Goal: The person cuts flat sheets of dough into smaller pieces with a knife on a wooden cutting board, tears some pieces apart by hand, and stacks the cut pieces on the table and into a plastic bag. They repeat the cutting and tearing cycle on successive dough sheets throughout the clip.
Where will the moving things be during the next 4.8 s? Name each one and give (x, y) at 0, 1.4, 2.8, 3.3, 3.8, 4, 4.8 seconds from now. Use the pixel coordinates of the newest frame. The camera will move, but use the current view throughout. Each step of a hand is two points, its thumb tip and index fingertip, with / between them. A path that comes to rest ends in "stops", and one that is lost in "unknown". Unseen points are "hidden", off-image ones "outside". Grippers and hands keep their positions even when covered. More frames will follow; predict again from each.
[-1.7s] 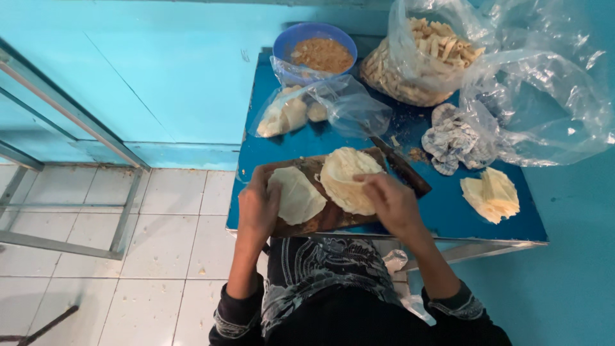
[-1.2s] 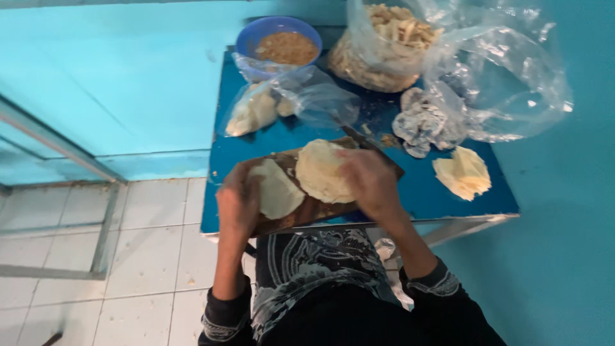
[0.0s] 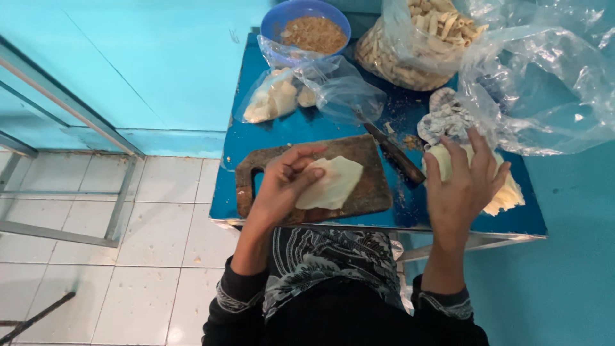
thin pale dough sheet: (330, 183) (345, 192) (340, 203) (332, 203) (322, 210) (321, 207) (324, 205)
stack of round dough sheets: (461, 168) (456, 183) stops
left hand: (320, 174)/(323, 152) (333, 189)/(332, 178) (330, 200)/(331, 190) (335, 202)/(320, 174) (325, 209)/(331, 196) (324, 201)/(327, 195) (338, 207)/(331, 195)
right hand: (431, 162)/(447, 147) (360, 192)/(362, 171) (362, 180)/(359, 181) (345, 185)/(346, 178) (359, 174)/(359, 165) (345, 203)/(353, 195) (343, 194)/(345, 191)

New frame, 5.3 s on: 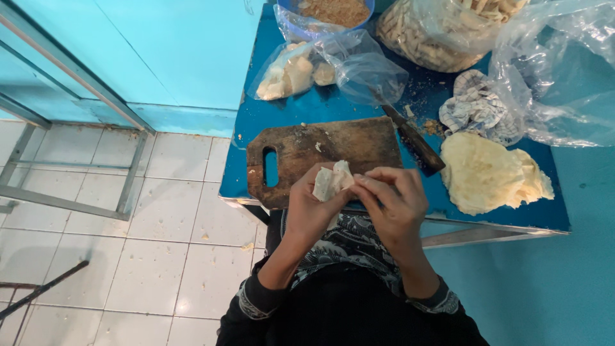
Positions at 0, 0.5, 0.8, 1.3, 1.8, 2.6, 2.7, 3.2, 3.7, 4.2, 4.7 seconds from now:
thin pale dough sheet: (332, 184) (331, 184) (336, 187) (334, 191) (341, 140) (320, 154) stops
stack of round dough sheets: (479, 173) (479, 173) (479, 173) (479, 173) (479, 173) (482, 163) (480, 161) (474, 138) (397, 161) (512, 169) (353, 132)
left hand: (352, 191)/(344, 170) (348, 189)/(331, 149) (346, 196)/(331, 148) (347, 205)/(335, 152) (314, 140)/(318, 120) (303, 191)/(319, 180) (314, 192)/(327, 181) (400, 177)/(405, 150) (385, 173)/(393, 164) (275, 108)/(276, 81) (309, 130)/(339, 129)
right hand: (357, 188)/(362, 177) (354, 191)/(363, 182) (369, 167)/(370, 166) (375, 166)/(368, 169) (362, 124)/(368, 118) (470, 184)/(479, 183) (499, 163)/(501, 162) (486, 150)/(492, 154) (436, 153)/(428, 145) (561, 168)/(546, 159) (355, 181)/(358, 167)

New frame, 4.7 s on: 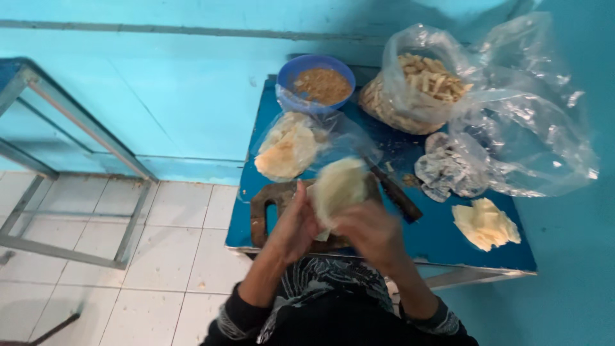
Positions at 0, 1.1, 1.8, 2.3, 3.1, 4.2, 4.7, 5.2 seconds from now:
stack of round dough sheets: (340, 189) (317, 202) (327, 201) (337, 209) (410, 202) (301, 206) (323, 212) (329, 219)
left hand: (303, 187)/(329, 185) (322, 221)/(319, 209) (326, 227)/(324, 222) (327, 232)/(319, 233) (273, 162)/(261, 150) (278, 204)/(296, 194) (282, 205)/(314, 198) (293, 222)/(316, 217)
right hand: (344, 232)/(346, 220) (343, 212)/(337, 199) (341, 221)/(344, 216) (340, 221)/(346, 203) (427, 192)/(431, 179) (356, 235)/(366, 240) (362, 217)/(358, 192) (352, 210)/(352, 201)

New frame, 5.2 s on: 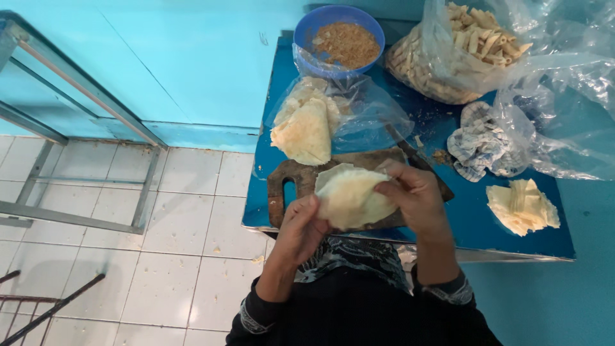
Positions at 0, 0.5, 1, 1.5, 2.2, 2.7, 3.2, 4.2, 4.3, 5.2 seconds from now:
stack of round dough sheets: (354, 198) (327, 197) (340, 190) (342, 189) (339, 194) (336, 178) (317, 182) (271, 189) (282, 185) (350, 194)
thin round dough sheet: hidden hidden hidden hidden hidden hidden (372, 176) (347, 188) (346, 188) hidden
left hand: (314, 198)/(337, 194) (317, 184)/(321, 179) (326, 195)/(328, 184) (334, 201)/(327, 178) (335, 198)/(323, 172) (318, 187)/(318, 180) (279, 180)/(284, 178) (250, 184)/(254, 183) (263, 180)/(264, 179) (329, 185)/(323, 165)
right hand: (377, 187)/(377, 177) (337, 190)/(353, 169) (350, 193)/(350, 188) (345, 201)/(350, 191) (351, 183)/(354, 177) (369, 177)/(367, 162) (381, 174)/(391, 149) (346, 213)/(346, 204) (343, 219)/(342, 209) (366, 178)/(369, 158)

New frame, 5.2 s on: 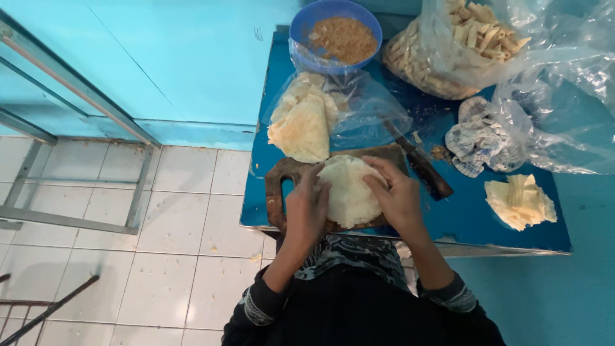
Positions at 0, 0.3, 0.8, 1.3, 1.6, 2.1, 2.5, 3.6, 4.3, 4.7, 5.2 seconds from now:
yellowish layered dough sheets: (301, 131) (301, 131) (304, 113) (321, 170) (341, 186) (324, 168) (335, 181) (330, 179) (330, 183) (334, 177) (341, 177)
left hand: (328, 182)/(322, 162) (323, 185)/(319, 165) (292, 174)/(286, 166) (291, 158)/(324, 148) (308, 172)/(338, 168) (287, 178)/(328, 159) (317, 188)/(310, 160) (329, 198)/(328, 193) (322, 188)/(320, 189) (333, 190)/(321, 185) (329, 178)/(324, 181)
right hand: (365, 175)/(367, 155) (365, 173)/(370, 150) (318, 121)/(317, 117) (349, 184)/(342, 172) (371, 165)/(368, 144) (324, 206)/(329, 188) (353, 178)/(348, 175) (339, 190)/(342, 190) (353, 183)/(369, 165) (354, 179)/(361, 157) (356, 170)/(358, 156)

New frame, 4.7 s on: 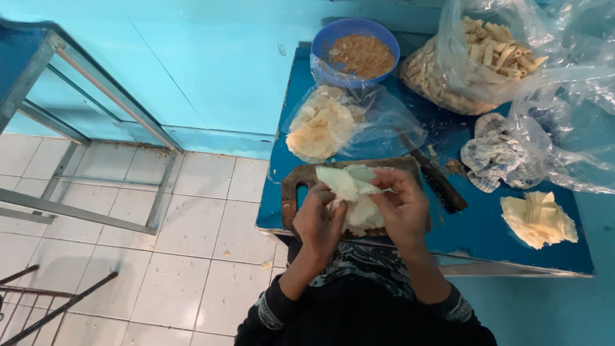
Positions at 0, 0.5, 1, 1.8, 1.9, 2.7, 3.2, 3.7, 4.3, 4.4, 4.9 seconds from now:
yellowish layered dough sheets: (348, 186) (355, 186) (357, 193) (355, 190) (356, 186) (354, 189) (350, 186) (355, 197) (301, 180) (268, 180) (252, 189)
thin round dough sheet: hidden hidden hidden hidden hidden hidden hidden hidden (401, 174) (442, 179) (361, 192)
left hand: (347, 200)/(335, 194) (343, 187)/(338, 190) (342, 181)/(342, 178) (352, 182)/(347, 166) (352, 187)/(344, 164) (339, 186)/(341, 176) (329, 186)/(326, 183) (340, 194)/(338, 192) (260, 183)/(265, 181) (234, 188)/(241, 183) (227, 193)/(233, 185)
right hand: (368, 189)/(376, 169) (371, 181)/(373, 168) (373, 184)/(379, 169) (362, 179)/(361, 173) (365, 178)/(368, 171) (360, 176)/(364, 172) (387, 179)/(378, 172) (364, 184)/(369, 174) (433, 169)/(424, 161) (464, 154)/(458, 150) (368, 215)/(360, 206)

